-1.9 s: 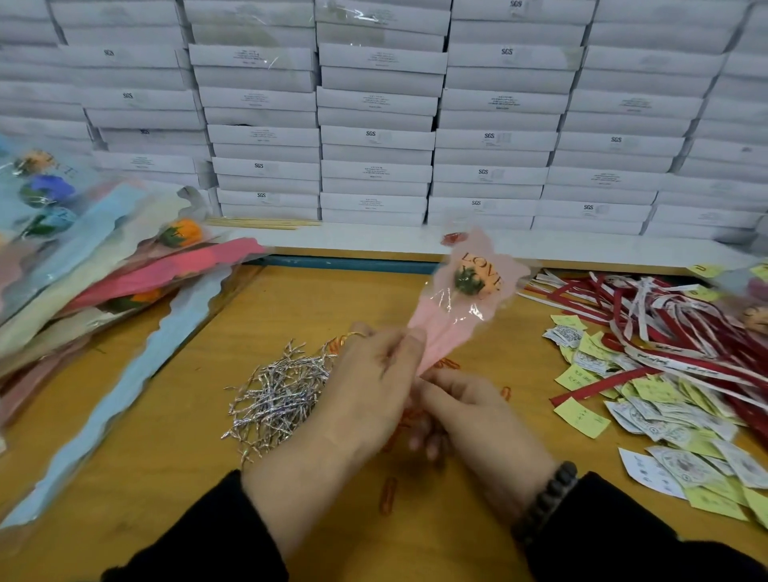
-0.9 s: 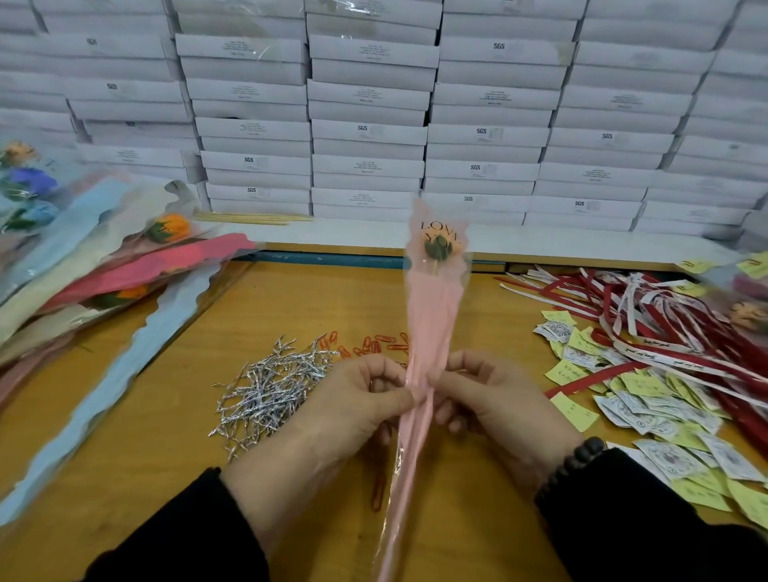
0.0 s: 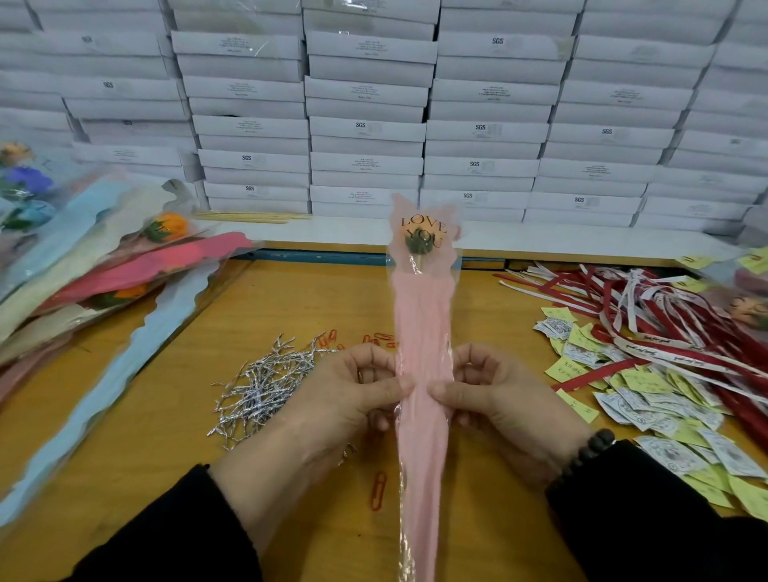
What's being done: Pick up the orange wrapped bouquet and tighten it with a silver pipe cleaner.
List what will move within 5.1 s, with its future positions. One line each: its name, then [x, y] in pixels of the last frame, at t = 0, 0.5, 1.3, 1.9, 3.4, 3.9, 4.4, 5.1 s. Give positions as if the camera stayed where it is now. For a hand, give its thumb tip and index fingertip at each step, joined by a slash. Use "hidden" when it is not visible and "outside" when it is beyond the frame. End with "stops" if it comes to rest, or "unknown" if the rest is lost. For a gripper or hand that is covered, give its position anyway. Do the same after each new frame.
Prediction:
left hand: [415, 385]/[408, 377] [416, 389]/[410, 381] [411, 396]/[413, 387] [423, 390]/[417, 400] [425, 393]/[413, 385] [420, 389]/[415, 388] [427, 402]/[423, 395] [430, 403]/[423, 389]
right hand: [420, 396]/[431, 373] [425, 393]/[421, 383] [417, 403]/[414, 387] [413, 409]/[417, 397] [413, 398]/[419, 380] [409, 390]/[421, 377] [414, 392]/[433, 383] [416, 387]/[413, 383]

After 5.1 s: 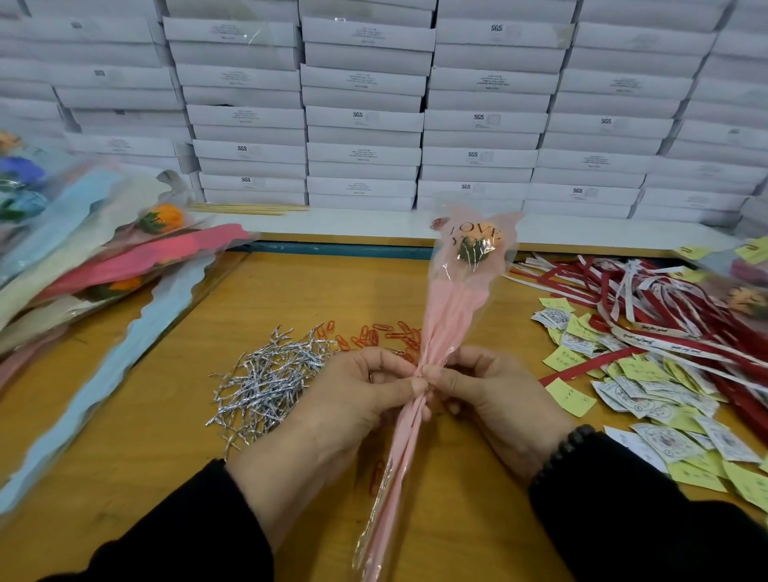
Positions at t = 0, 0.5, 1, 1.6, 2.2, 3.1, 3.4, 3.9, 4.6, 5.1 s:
orange flower bouquet in pink wrap: [425, 377] [424, 378] [403, 372] [362, 362] [353, 357] [394, 373] [397, 374] [398, 374] [391, 374] [390, 372]
left hand: [428, 391]/[421, 378] [432, 388]/[437, 388] [416, 377]/[413, 380] [376, 354]/[377, 354] [364, 343]/[365, 345] [407, 370]/[404, 370] [409, 374]/[405, 373] [412, 377]/[406, 373] [404, 379]/[401, 364] [404, 370]/[401, 366]
right hand: [414, 376]/[411, 373] [417, 374]/[416, 379] [410, 348]/[396, 372] [410, 384]/[402, 383] [347, 422]/[344, 416] [409, 374]/[411, 356] [412, 376]/[409, 374] [415, 377]/[409, 373] [419, 381]/[415, 379] [423, 373]/[425, 379]

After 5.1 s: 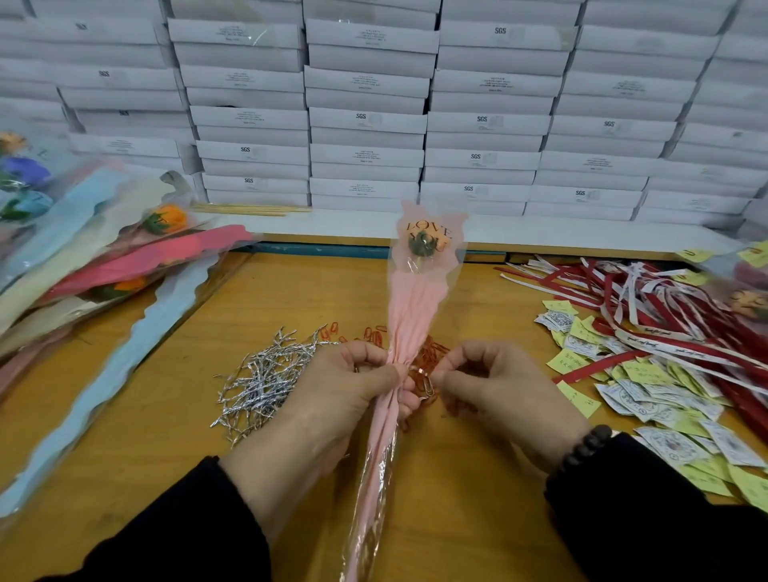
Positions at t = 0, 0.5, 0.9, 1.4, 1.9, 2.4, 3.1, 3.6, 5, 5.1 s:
orange flower bouquet in pink wrap: [395, 374] [410, 375] [403, 370] [410, 371] [407, 370] [405, 370] [414, 371] [410, 367] stops
silver pipe cleaner: [421, 377] [412, 364] [414, 363] [415, 365] [414, 365] [411, 371] [420, 371] [416, 366] stops
left hand: [408, 372]/[406, 368] [425, 379]/[425, 378] [409, 354]/[418, 368] [416, 358]/[427, 367] [413, 351]/[408, 351] [411, 354]/[421, 369] [418, 353]/[425, 370] [413, 350]/[421, 363] [410, 355]/[421, 370] [408, 355]/[420, 369]
right hand: [428, 376]/[430, 381] [416, 364]/[416, 369] [415, 369]/[400, 358] [416, 380]/[408, 357] [412, 376]/[420, 344] [411, 378]/[406, 357] [420, 371]/[426, 354] [414, 372]/[417, 366] [419, 365]/[417, 356] [420, 369]/[408, 352]

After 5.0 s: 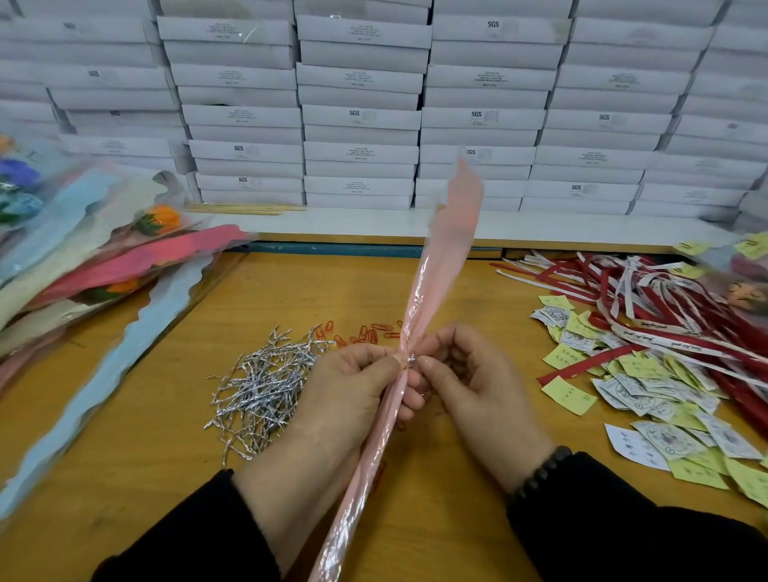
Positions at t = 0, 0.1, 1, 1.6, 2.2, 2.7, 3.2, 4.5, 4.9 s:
orange flower bouquet in pink wrap: [402, 364] [399, 364] [397, 366] [408, 364] [398, 364] [415, 371] [416, 373] [409, 369] [400, 366]
left hand: [404, 353]/[416, 368] [402, 353]/[414, 367] [402, 354]/[404, 363] [421, 353]/[419, 360] [405, 350]/[402, 360] [424, 363]/[414, 367] [425, 369]/[424, 364] [419, 364]/[412, 382] [408, 355]/[405, 369]
right hand: [413, 363]/[411, 354] [415, 367]/[401, 350] [420, 370]/[413, 363] [416, 362]/[418, 379] [408, 347]/[402, 375] [410, 353]/[409, 381] [416, 364]/[416, 384] [466, 316]/[454, 333] [672, 333]/[658, 332]

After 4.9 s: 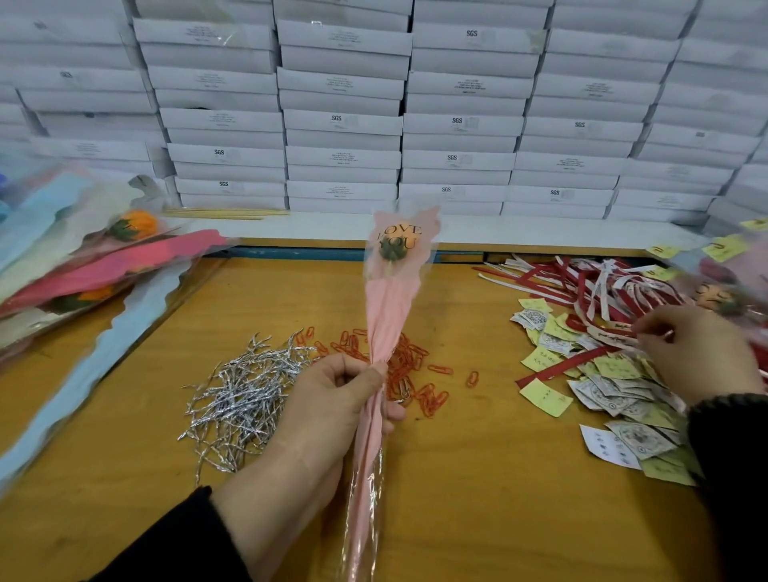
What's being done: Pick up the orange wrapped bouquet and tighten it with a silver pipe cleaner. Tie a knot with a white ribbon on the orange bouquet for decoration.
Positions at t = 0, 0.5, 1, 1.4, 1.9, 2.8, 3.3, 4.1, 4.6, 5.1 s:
orange flower bouquet in pink wrap: [378, 372] [379, 372] [375, 369] [370, 367] [391, 368] [391, 371] [398, 376] [401, 374] [396, 389] [394, 408]
silver pipe cleaner: hidden hidden hidden hidden hidden hidden hidden [400, 375] [397, 391] [394, 412]
white printed ribbon: [626, 334] [630, 335] [644, 303] [582, 276] [411, 379] [459, 431] [458, 437] [403, 372] [392, 384] [389, 385]
left hand: [387, 361]/[383, 375] [387, 362]/[383, 377] [385, 358]/[380, 376] [382, 355]/[380, 373] [410, 361]/[411, 370] [406, 366]/[406, 380] [411, 375]/[410, 391] [396, 354]/[421, 378] [399, 363]/[399, 383] [406, 370]/[400, 389]
right hand: [644, 334]/[630, 333] [632, 339]/[634, 343] [641, 301]/[643, 297] [590, 263]/[575, 276] [404, 367]/[392, 368] [396, 365]/[391, 376] [392, 361]/[394, 371] [403, 354]/[395, 360] [394, 371]/[388, 365] [386, 386]/[390, 366]

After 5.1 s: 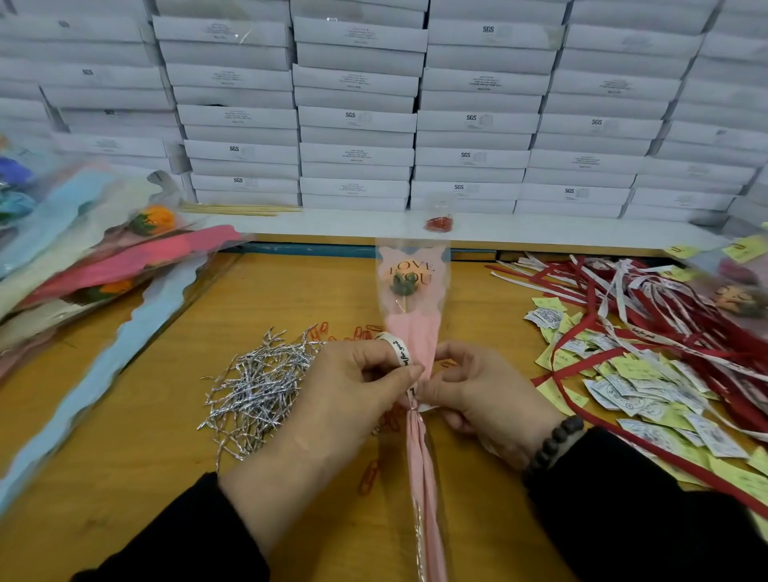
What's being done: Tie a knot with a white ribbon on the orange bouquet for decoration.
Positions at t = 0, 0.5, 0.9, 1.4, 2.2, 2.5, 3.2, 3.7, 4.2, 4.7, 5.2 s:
orange flower bouquet in pink wrap: [414, 401] [408, 423] [393, 439] stops
silver pipe cleaner: [413, 406] [401, 429] [392, 448] [392, 448] [392, 448] hidden hidden hidden hidden hidden hidden
white printed ribbon: [410, 378] [412, 402] [422, 435] [434, 413] [419, 438] [410, 431] [395, 373] [407, 376] [404, 386] stops
left hand: [422, 366]/[416, 384] [420, 390]/[414, 413] [418, 395]/[398, 419] [407, 401]/[408, 407] [411, 397]/[422, 302] [402, 374]/[418, 296] [400, 334]/[410, 284] [418, 391]/[407, 351] [398, 382]/[393, 370] [402, 379]/[407, 383] [397, 379]/[404, 387]
right hand: [401, 381]/[404, 361] [413, 408]/[393, 389] [422, 410]/[422, 410] [478, 359]/[477, 373] [393, 355]/[392, 365] [413, 369]/[398, 373] [382, 392]/[385, 403] [398, 371]/[410, 379] [398, 400]/[382, 362] [397, 387]/[405, 403] [407, 394]/[410, 386]

